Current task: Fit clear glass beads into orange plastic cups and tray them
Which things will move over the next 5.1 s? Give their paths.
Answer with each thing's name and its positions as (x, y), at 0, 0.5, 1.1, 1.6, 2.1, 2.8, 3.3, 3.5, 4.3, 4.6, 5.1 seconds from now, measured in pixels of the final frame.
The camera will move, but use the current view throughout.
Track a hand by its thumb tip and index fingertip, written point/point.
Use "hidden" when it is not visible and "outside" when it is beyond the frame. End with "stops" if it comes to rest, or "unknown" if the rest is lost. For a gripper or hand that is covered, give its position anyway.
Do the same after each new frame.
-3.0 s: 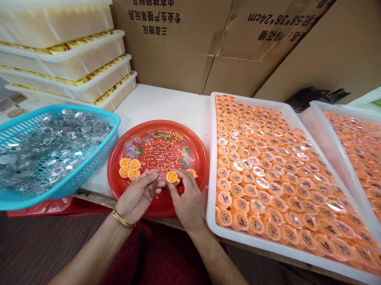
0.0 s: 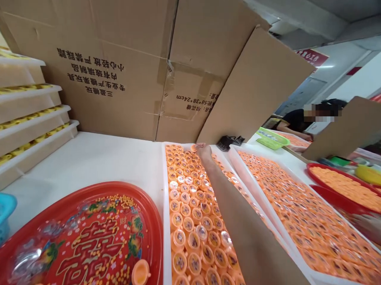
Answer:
right hand: (196, 142)/(197, 143) (187, 148)/(189, 149) (176, 152)/(173, 151) outside outside outside outside outside outside outside outside

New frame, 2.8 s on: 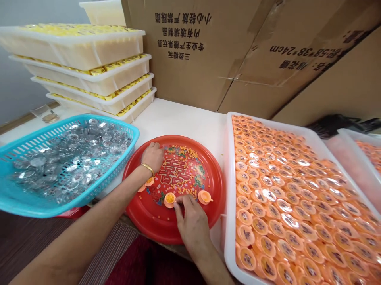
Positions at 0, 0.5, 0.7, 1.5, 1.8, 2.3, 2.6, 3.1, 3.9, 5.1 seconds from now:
orange plastic cup: (170, 199) (173, 197) (168, 202) (167, 206) (166, 208) (180, 204) stops
clear round glass piece: hidden (173, 184) (169, 187) (170, 189) (170, 191) hidden hidden hidden (167, 201) (170, 204)
left hand: (164, 156)/(165, 158) (171, 178)/(169, 183) (167, 182)/(165, 186) (172, 185)/(171, 187) (172, 189)/(171, 188) (164, 199)/(167, 195) (166, 196)/(165, 202) (168, 204)/(168, 206) (168, 203)/(170, 196) (167, 204)/(168, 204)
right hand: (178, 203)/(175, 203) (182, 202)/(178, 201) (178, 206)/(174, 204) (177, 208)/(171, 208) (175, 209)/(171, 210) (187, 208)/(183, 206) (188, 208)/(184, 206) (189, 207)/(185, 206) stops

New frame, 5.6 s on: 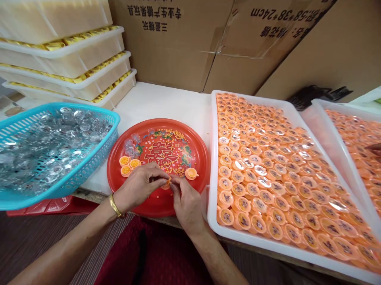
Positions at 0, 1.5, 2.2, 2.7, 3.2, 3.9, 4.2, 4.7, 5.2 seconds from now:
orange plastic cup: (167, 183) (167, 177) (178, 174) (167, 179) (169, 181) (172, 178) (264, 105) (258, 100) hidden
clear round glass piece: (167, 180) (167, 176) (178, 173) (167, 179) (169, 180) (172, 178) (265, 103) hidden hidden
left hand: (167, 179)/(171, 180) (169, 182)/(170, 175) (174, 169)/(179, 163) (174, 177)/(174, 168) (175, 176)/(174, 170) (170, 173)/(169, 166) unknown
right hand: (173, 184)/(169, 181) (172, 182)/(171, 174) (184, 169)/(182, 169) (176, 179)/(169, 175) (177, 181)/(171, 177) (183, 179)/(177, 176) (272, 107)/(268, 109) (256, 99)/(259, 100) (255, 96)/(256, 97)

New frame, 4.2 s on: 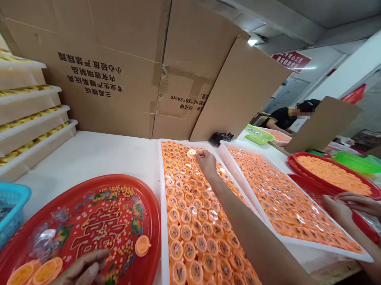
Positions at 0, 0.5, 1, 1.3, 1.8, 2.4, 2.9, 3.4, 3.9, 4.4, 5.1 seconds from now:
orange plastic cup: (192, 154) (190, 145) hidden hidden hidden hidden hidden hidden hidden hidden hidden
orange plastic cup: (48, 271) (48, 271) (48, 271) (48, 271) (48, 271) (48, 271) (48, 271) (51, 267) (81, 281) outside outside
clear round glass piece: hidden hidden hidden hidden hidden (99, 208) outside outside outside outside outside
right hand: (196, 156)/(195, 156) (189, 145)/(191, 145) (187, 145)/(188, 144) (140, 168)/(137, 167) (110, 192)/(110, 191) (99, 206)/(100, 211) (64, 278)/(61, 283) (46, 278)/(46, 265) outside/(71, 278) outside/(88, 281) outside/(102, 273)

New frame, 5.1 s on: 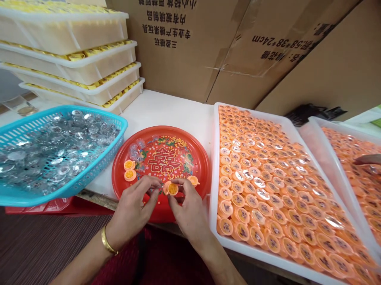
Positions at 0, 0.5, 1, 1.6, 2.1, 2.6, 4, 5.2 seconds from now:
orange plastic cup: (171, 189) (166, 189) (162, 187) (162, 189) (161, 190) (162, 188) stops
left hand: (157, 189)/(162, 188) (161, 186)/(165, 179) (161, 185)/(162, 180) (164, 187)/(165, 187) (164, 187)/(164, 188) (165, 186)/(165, 186) (167, 185)/(167, 185) (166, 183)/(166, 178)
right hand: (171, 194)/(171, 181) (166, 192)/(162, 178) (164, 193)/(161, 181) (160, 193)/(158, 183) (161, 191)/(159, 183) (166, 187)/(161, 181) (166, 187)/(161, 184) (166, 187)/(165, 180)

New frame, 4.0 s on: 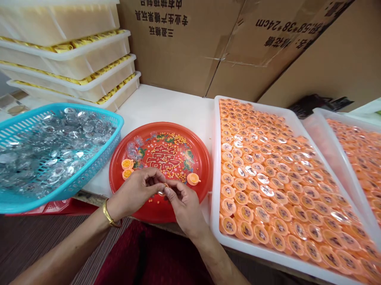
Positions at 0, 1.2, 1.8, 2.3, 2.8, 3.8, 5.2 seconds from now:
clear round glass piece: (161, 191) (162, 189) (166, 181) (163, 183) (163, 183) (165, 186) (165, 187)
left hand: (167, 184)/(166, 184) (165, 182)/(166, 177) (167, 184)/(169, 184) (163, 178)/(168, 186) (163, 178)/(168, 185) (165, 181)/(168, 190) (170, 192)/(171, 185)
right hand: (165, 187)/(161, 183) (165, 186)/(165, 179) (170, 186)/(168, 177) (174, 183)/(170, 175) (170, 186)/(168, 176) (171, 183)/(168, 182) (173, 182)/(170, 188)

